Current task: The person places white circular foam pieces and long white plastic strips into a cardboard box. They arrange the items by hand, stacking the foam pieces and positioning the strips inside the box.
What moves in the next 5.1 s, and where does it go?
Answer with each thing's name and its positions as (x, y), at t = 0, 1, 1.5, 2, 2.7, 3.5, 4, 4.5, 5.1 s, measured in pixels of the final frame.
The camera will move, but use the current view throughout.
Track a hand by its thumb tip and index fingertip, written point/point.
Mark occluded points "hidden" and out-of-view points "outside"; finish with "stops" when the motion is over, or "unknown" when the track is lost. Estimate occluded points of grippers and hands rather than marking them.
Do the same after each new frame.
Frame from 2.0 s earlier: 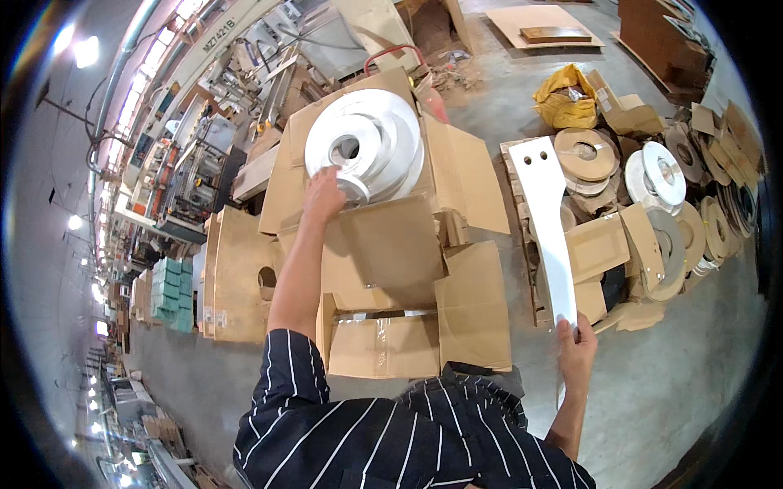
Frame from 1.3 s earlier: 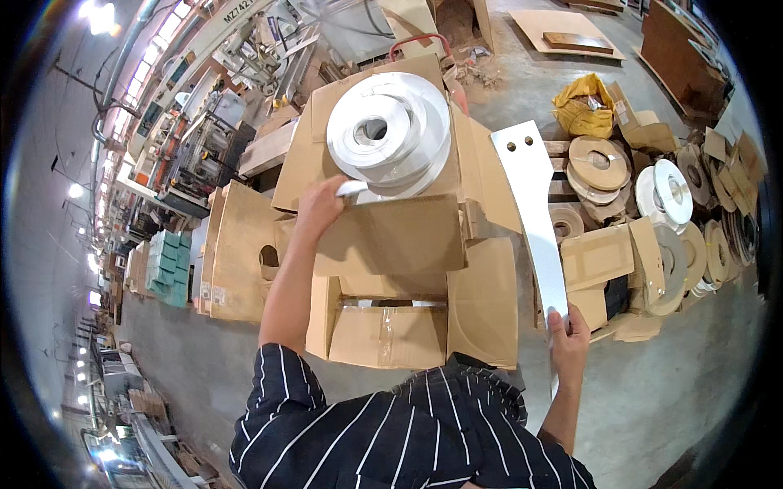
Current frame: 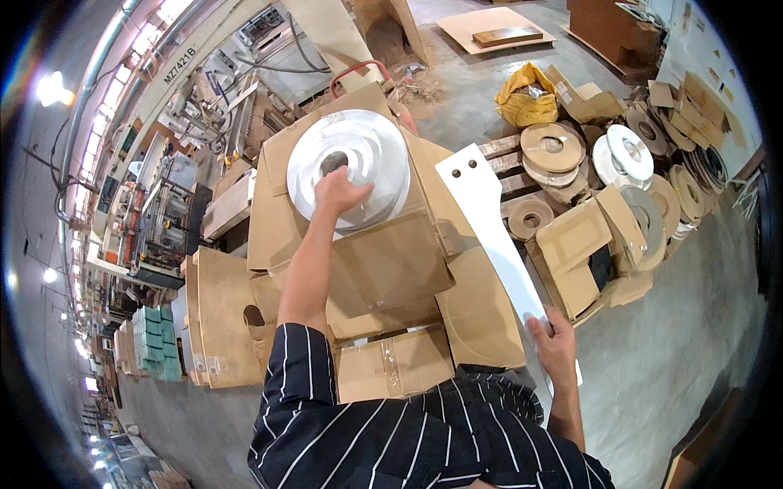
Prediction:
long curved white strip with holes: (504, 259) (482, 253) (445, 296) (410, 309) (408, 318) (411, 331) (411, 331) (405, 325) (471, 272)
pair of small white rolls: (336, 163) (348, 352) (389, 358) (388, 345) (388, 345) (388, 352) (388, 354) (390, 353) (385, 345)
left hand: (371, 188)/(347, 182) (358, 367)/(355, 359) (402, 379)/(404, 359) (420, 382)/(421, 346) (420, 381)/(417, 344) (418, 384)/(418, 350) (419, 385)/(416, 352) (420, 383)/(416, 353) (407, 377)/(396, 361)
right hand: (531, 319)/(532, 310) (508, 310)/(506, 301) (476, 356)/(481, 341) (424, 362)/(435, 333) (419, 377)/(430, 337) (417, 381)/(429, 341) (418, 382)/(430, 341) (416, 375)/(426, 341) (485, 340)/(497, 314)

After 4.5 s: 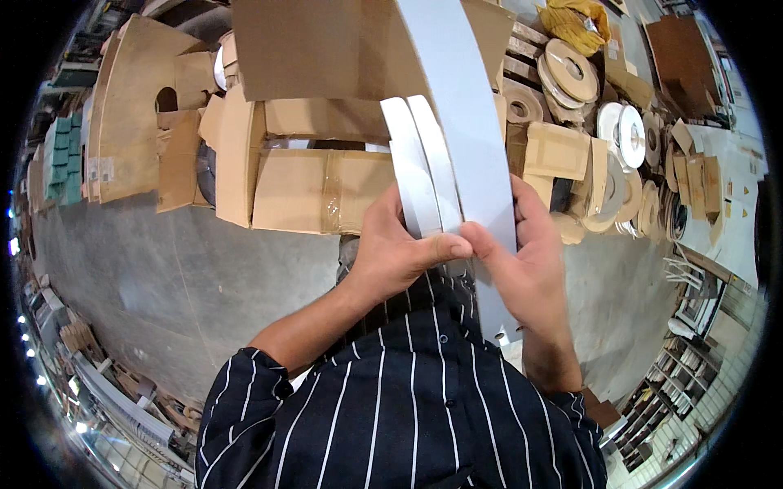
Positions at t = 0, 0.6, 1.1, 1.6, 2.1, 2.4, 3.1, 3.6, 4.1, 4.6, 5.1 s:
long curved white strip with holes: (473, 137) (579, 123) (561, 132) (571, 131) (602, 166) (601, 170) (676, 168) (622, 188) stops
pair of small white rolls: (422, 171) (336, 158) stops
large white roll: outside outside outside outside outside outside (627, 112) (593, 186) (591, 190) stops
left hand: (472, 243)/(443, 186) (352, 209)/(344, 184) (357, 216)/(346, 185) outside outside unknown
right hand: (470, 227)/(485, 175) (565, 215)/(570, 189) (548, 220)/(554, 194) (567, 212)/(565, 191) (587, 225)/(589, 210) (589, 224)/(588, 211) (642, 243)/(646, 201) (622, 235)/(618, 190) (632, 231)/(615, 186) (633, 248)/(614, 192) (631, 244)/(612, 190)

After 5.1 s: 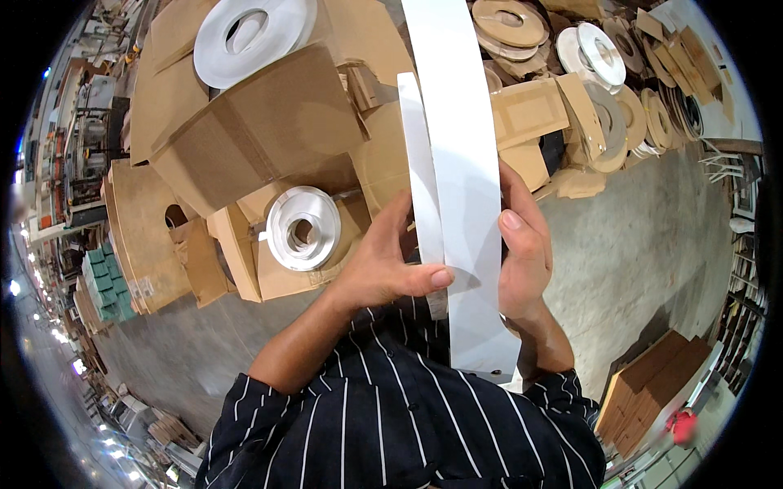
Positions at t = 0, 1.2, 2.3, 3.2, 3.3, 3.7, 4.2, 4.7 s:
long curved white strip with holes: (465, 153) (439, 156) (547, 121) (497, 113) (493, 105) (505, 113) (510, 83) (524, 121)
large white roll: (422, 181) (414, 193) (308, 230) stops
medium flat white roll: (251, 33) (251, 33) (251, 33) (251, 33) (248, 33) (253, 30) (394, 39) (465, 127)
left hand: (459, 279)/(441, 189) (416, 241)/(429, 195) (339, 289)/(326, 238) (296, 77)/(281, 60) (298, 38)/(271, 29) (296, 27)/(260, 25) (423, 87)/(399, 39) (488, 226)/(476, 126)
right hand: (507, 216)/(471, 155) (473, 190)/(446, 152) (540, 141)/(544, 116) (493, 154)/(500, 124) (489, 151)/(497, 119) (500, 172)/(511, 131) (497, 153)/(509, 96) (511, 194)/(536, 120)

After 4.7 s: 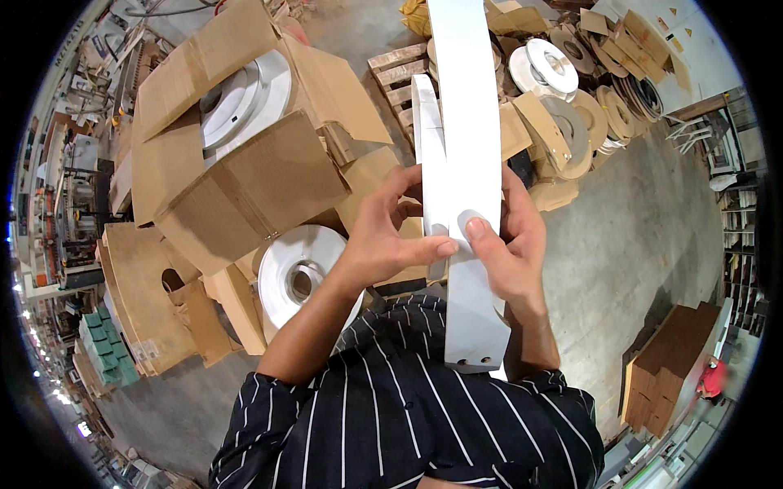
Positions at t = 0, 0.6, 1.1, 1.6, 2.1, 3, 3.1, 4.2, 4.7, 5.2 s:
long curved white strip with holes: (472, 159) (449, 171) (413, 188) (438, 141) (506, 150) (530, 156) (522, 158) (405, 184) (362, 134) (344, 144)
medium flat white roll: (429, 171) (420, 194) (388, 213) (363, 207) (257, 89) (241, 81) (231, 87) (200, 98) stops
large cardboard box with flaps: (245, 141) (245, 141) (245, 141) (245, 141) (245, 141) (245, 141) (245, 141) (229, 142) (221, 135) (219, 146)
left hand: (457, 246)/(438, 168) (438, 246)/(427, 188) (412, 249)/(401, 205) (392, 257)/(386, 200) (287, 210)/(279, 124) (273, 105)/(251, 89) (271, 115)/(247, 95) (190, 162)/(183, 148) (158, 162)/(155, 135) (175, 161)/(179, 142)
right hand: (471, 218)/(484, 155) (477, 201)/(458, 160) (438, 203)/(420, 172) (441, 187)/(441, 151) (500, 171)/(502, 150) (524, 176)/(525, 159) (519, 177)/(522, 158) (417, 205)/(405, 177) (357, 137)/(349, 111) (345, 144)/(336, 115)

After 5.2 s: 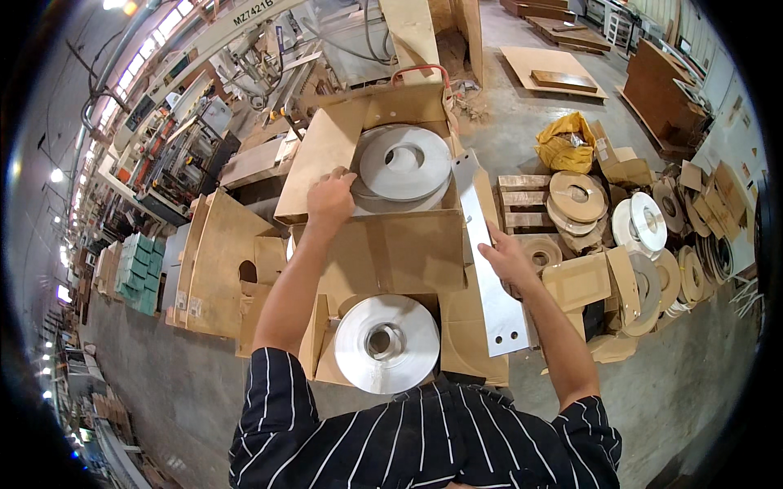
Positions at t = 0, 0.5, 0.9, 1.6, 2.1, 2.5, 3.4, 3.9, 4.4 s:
long curved white strip with holes: (481, 247) (513, 246) (584, 302) (584, 300) (579, 315) (598, 342) (616, 356) (553, 273) (492, 194)
large white roll: (385, 342) (385, 342) (389, 341) (360, 321) (394, 202) (443, 204) (430, 165) (424, 174) (378, 159)
left hand: (346, 188)/(355, 176) (383, 250)/(389, 238) (404, 392)/(400, 353) (327, 361)/(347, 324) (350, 290)/(370, 215) (436, 264)/(467, 221) (476, 187)/(458, 155) (467, 215)/(450, 177) (399, 239)/(397, 197)
right hand: (483, 247)/(483, 222) (514, 247)/(519, 223) (583, 298)/(591, 288) (586, 297)/(593, 286) (584, 314)/(593, 300) (598, 344)/(607, 332) (614, 359)/(625, 345) (548, 280)/(543, 273) (480, 186)/(479, 186)

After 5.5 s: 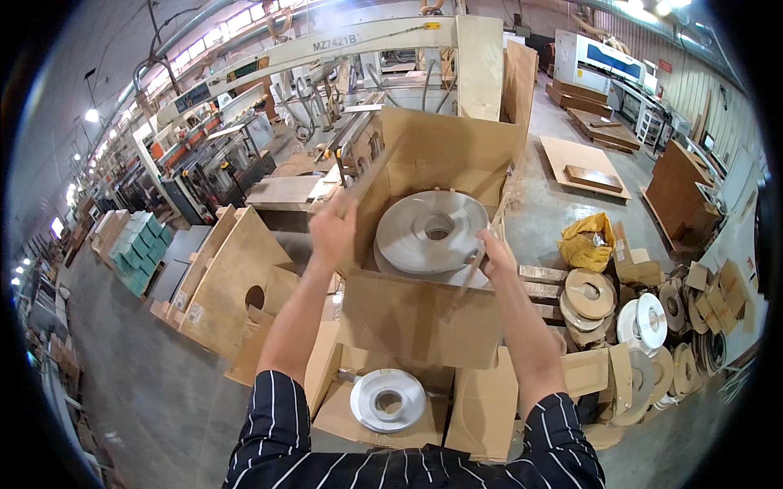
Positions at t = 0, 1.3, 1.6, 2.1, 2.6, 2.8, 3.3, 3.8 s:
long curved white strip with holes: (486, 244) (476, 150) (436, 166) (525, 192) (599, 378) (586, 403) stops
large cardboard box with flaps: (426, 254) (431, 253) (423, 271) (424, 264) stops
left hand: (353, 205)/(341, 187) (345, 247)/(343, 222) (336, 253)/(333, 229) (338, 240)/(335, 225) (401, 426)/(396, 403) (395, 436)/(393, 412) (395, 426)/(386, 413) (387, 420)/(385, 404)
right hand: (479, 229)/(473, 230) (473, 142)/(467, 147) (454, 148)/(450, 156) (517, 173)/(509, 172) (587, 388)/(594, 366) (575, 412)/(582, 392) (580, 412)/(586, 388) (578, 405)/(583, 383)

